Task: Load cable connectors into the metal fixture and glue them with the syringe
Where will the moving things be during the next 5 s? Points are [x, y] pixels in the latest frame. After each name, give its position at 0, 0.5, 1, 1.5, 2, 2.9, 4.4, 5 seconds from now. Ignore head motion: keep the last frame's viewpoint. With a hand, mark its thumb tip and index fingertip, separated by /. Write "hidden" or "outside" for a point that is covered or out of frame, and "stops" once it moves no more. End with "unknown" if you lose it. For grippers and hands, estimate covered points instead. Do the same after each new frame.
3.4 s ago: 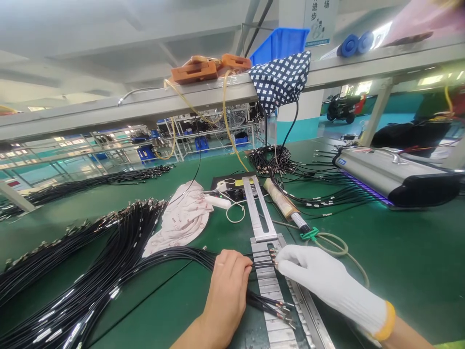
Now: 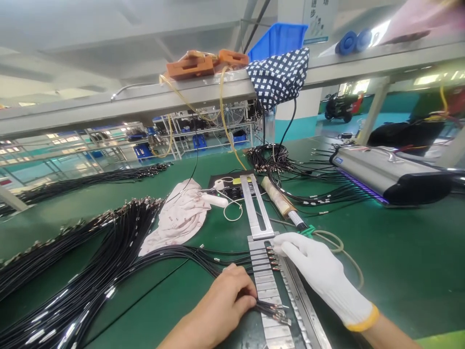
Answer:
black cable with metal connector: hidden [262, 289] [260, 278] [261, 277] stops
left hand: [251, 303]/[257, 306] [251, 281]/[257, 292] [247, 272]/[252, 284] [249, 272]/[255, 283] [248, 275]/[253, 287] [253, 273]/[258, 290] [252, 278]/[262, 290] [253, 279]/[265, 289]
right hand: [283, 243]/[274, 245] [284, 242]/[275, 243] [286, 242]/[274, 243] [285, 242]/[273, 243] [287, 241]/[275, 242] [287, 242]/[275, 243] [283, 256]/[272, 252] [276, 262]/[267, 256]

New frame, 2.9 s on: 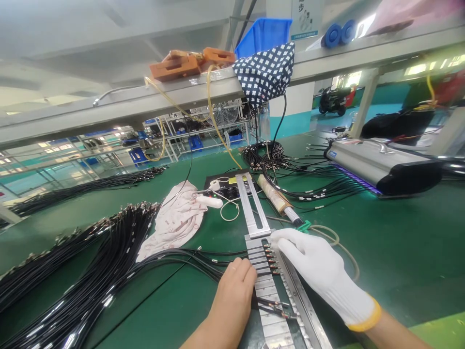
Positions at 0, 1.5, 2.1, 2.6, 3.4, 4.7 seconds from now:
black cable with metal connector: hidden hidden hidden hidden [259, 299] [262, 281]
left hand: [251, 272]/[256, 289] [250, 277]/[260, 289] [251, 279]/[263, 288] [253, 288]/[263, 285] [243, 295]/[251, 302] [249, 279]/[253, 293]
right hand: [283, 240]/[271, 241] [280, 253]/[269, 250] [273, 260]/[264, 254] [271, 263]/[265, 241] [273, 255]/[266, 236] [275, 247]/[268, 237]

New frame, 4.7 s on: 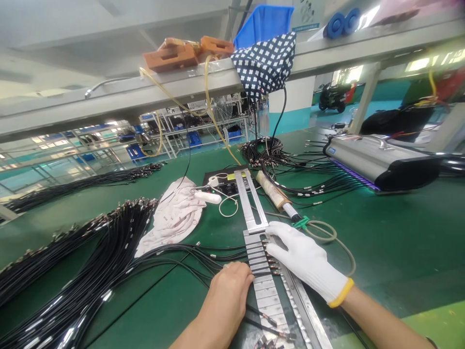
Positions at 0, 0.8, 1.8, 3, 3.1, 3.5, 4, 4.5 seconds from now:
black cable with metal connector: [254, 310] [254, 310] [254, 310] [255, 305] [253, 286] [263, 289] [264, 291] [271, 294]
left hand: [247, 273]/[251, 287] [244, 280]/[252, 286] [244, 280]/[252, 287] [242, 295]/[246, 304] [244, 286]/[247, 296] [248, 285]/[252, 298] [248, 288]/[256, 298] [260, 298]/[267, 304]
right hand: [273, 242]/[266, 233] [272, 265]/[265, 241] [273, 268]/[267, 245] [272, 257]/[264, 239] [272, 253]/[265, 238] [273, 249]/[265, 237] stops

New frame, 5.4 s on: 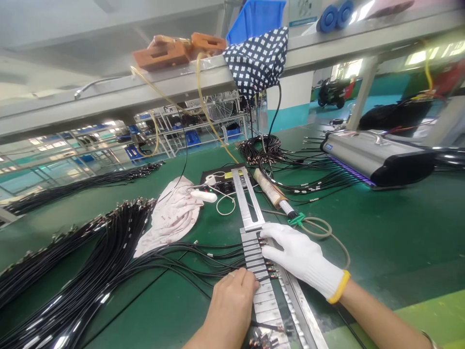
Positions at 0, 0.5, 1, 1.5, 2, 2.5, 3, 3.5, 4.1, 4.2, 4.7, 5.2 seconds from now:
black cable with metal connector: [262, 325] [262, 325] [262, 325] [262, 325] [262, 325] [259, 329] [255, 333] [258, 295] [258, 284] [258, 283] [261, 287] [261, 288]
left hand: [249, 281]/[253, 292] [251, 280]/[256, 290] [248, 293]/[257, 287] [246, 305]/[259, 286] [237, 312]/[259, 288] [236, 324]/[258, 284] [240, 323]/[254, 316] [240, 296]/[246, 304] [238, 286]/[245, 300] [238, 287]/[248, 299] [246, 284]/[257, 294] [249, 289]/[259, 299]
right hand: [268, 247]/[262, 237] [271, 265]/[260, 245] [268, 270]/[261, 246] [266, 271]/[260, 249] [268, 256]/[261, 249] [263, 274]/[261, 252] [261, 274]/[259, 254] [267, 256]/[261, 247] [269, 250]/[261, 242] [269, 250]/[262, 242] [273, 259]/[262, 243] [276, 278]/[260, 247]

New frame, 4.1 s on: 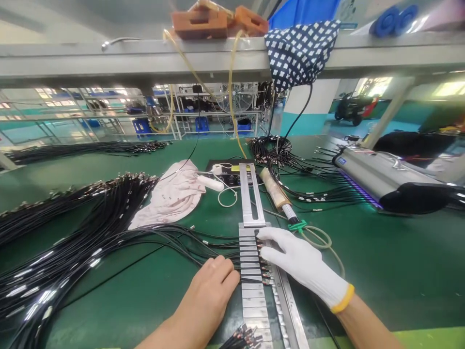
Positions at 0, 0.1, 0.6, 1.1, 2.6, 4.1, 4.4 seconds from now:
bunch of black cable ends with metal connectors: [235, 342] [235, 342] [235, 342] [235, 342] [235, 342] [235, 342] outside
left hand: [229, 276]/[234, 291] [229, 278]/[237, 291] [238, 277]/[246, 287] [239, 281]/[247, 292] [225, 304]/[247, 289] [230, 289]/[241, 290] outside
right hand: [265, 248]/[258, 239] [266, 248]/[259, 239] [268, 258]/[259, 240] [266, 276]/[256, 244] [264, 275]/[253, 246] stops

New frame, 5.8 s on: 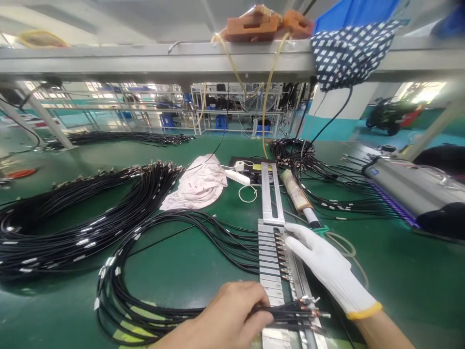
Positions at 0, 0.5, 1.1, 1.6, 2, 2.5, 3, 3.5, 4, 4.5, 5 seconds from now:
bunch of black cable ends with metal connectors: [258, 316] [257, 315] [261, 334] [261, 334] [261, 334] [261, 334] [261, 334] [261, 334] [268, 339] [273, 343] [273, 343]
black cable with metal connector: hidden hidden hidden hidden hidden hidden hidden hidden [253, 320] [267, 292] [273, 306]
left hand: [265, 317]/[269, 322] [263, 285]/[256, 309] [267, 289]/[256, 308] [245, 270]/[247, 282] [243, 269]/[244, 279] [247, 272]/[254, 283] [249, 274]/[264, 282] [252, 277]/[263, 282] [248, 323]/[257, 330] [259, 296]/[254, 301] [262, 308]/[263, 321]
right hand: [289, 237]/[282, 226] [289, 236]/[282, 226] [289, 235]/[282, 227] [290, 236]/[282, 228] [290, 237]/[282, 229] [287, 253]/[280, 236] [281, 275]/[274, 238] [277, 274]/[272, 243] [276, 269]/[275, 239] [286, 256]/[281, 236] [289, 254]/[282, 237]

